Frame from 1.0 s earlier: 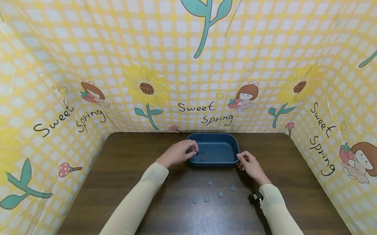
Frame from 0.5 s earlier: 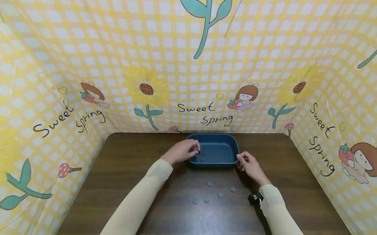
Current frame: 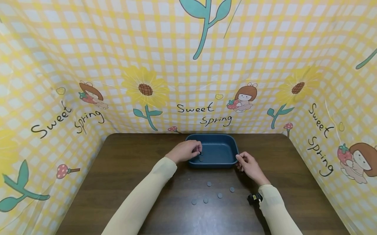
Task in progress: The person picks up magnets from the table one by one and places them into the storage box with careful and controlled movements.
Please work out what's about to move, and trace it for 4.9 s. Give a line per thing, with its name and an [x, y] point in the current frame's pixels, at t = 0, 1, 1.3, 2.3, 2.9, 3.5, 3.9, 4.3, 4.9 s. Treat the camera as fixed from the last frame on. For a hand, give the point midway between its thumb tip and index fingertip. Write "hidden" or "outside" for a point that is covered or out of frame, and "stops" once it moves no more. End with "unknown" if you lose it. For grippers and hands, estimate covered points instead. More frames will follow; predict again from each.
left hand: [193, 152] [192, 153] [192, 153] [191, 154] [194, 152] [193, 152] [194, 156] [191, 162] [186, 173]

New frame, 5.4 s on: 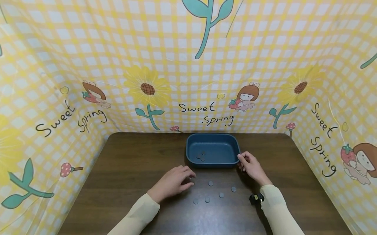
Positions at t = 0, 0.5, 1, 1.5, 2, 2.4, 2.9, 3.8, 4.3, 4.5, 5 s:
small dark round magnet: [196, 202] [196, 202] [196, 202] [196, 202] [196, 202] [196, 201] [196, 202] [197, 201] [197, 198] [197, 195] [196, 186]
left hand: [188, 179] [190, 188] [191, 194] [191, 197] [191, 199] [191, 199] [190, 200] [190, 198] [190, 195] [190, 192] [190, 185]

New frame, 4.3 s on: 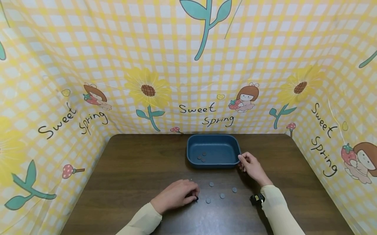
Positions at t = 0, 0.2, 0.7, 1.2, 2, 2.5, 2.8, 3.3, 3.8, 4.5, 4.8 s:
small dark round magnet: [197, 198] [197, 196] [197, 187] [197, 177] [198, 159] [199, 153] [200, 151] [201, 149] [202, 149] [204, 149] [205, 150]
left hand: [191, 195] [190, 193] [190, 185] [190, 175] [191, 159] [192, 153] [194, 150] [194, 147] [196, 148] stops

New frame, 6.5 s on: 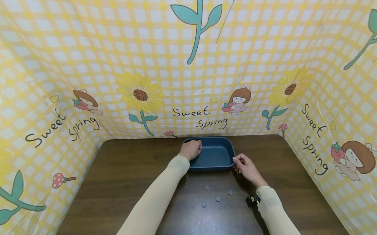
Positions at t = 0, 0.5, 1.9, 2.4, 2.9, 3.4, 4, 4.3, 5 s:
left hand: [194, 150] [197, 148] [195, 167] [195, 172] [198, 183] [199, 193] [199, 200] stops

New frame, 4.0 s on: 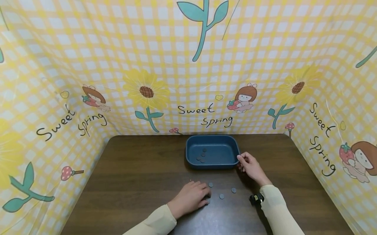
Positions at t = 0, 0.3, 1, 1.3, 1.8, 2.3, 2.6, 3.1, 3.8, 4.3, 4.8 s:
small dark round magnet: [208, 202] [208, 202] [207, 203] [207, 204] [207, 201] [206, 190] [206, 183] [207, 172] [209, 158] [210, 155] [211, 155]
left hand: [203, 197] [202, 199] [201, 199] [200, 200] [199, 198] [198, 188] [198, 181] [200, 171] [202, 158] [203, 154] [204, 154]

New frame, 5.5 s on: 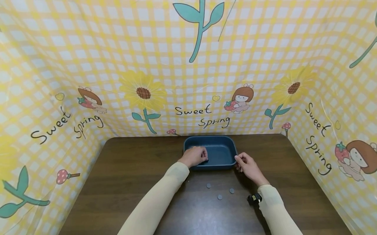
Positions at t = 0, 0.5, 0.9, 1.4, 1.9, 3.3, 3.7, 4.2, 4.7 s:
left hand: [200, 158] [200, 159] [200, 158] [201, 156] [199, 153] [178, 155] stops
right hand: [229, 158] [229, 158] [229, 157] [229, 158] [229, 158] [229, 159] [229, 159] [230, 164] [222, 173]

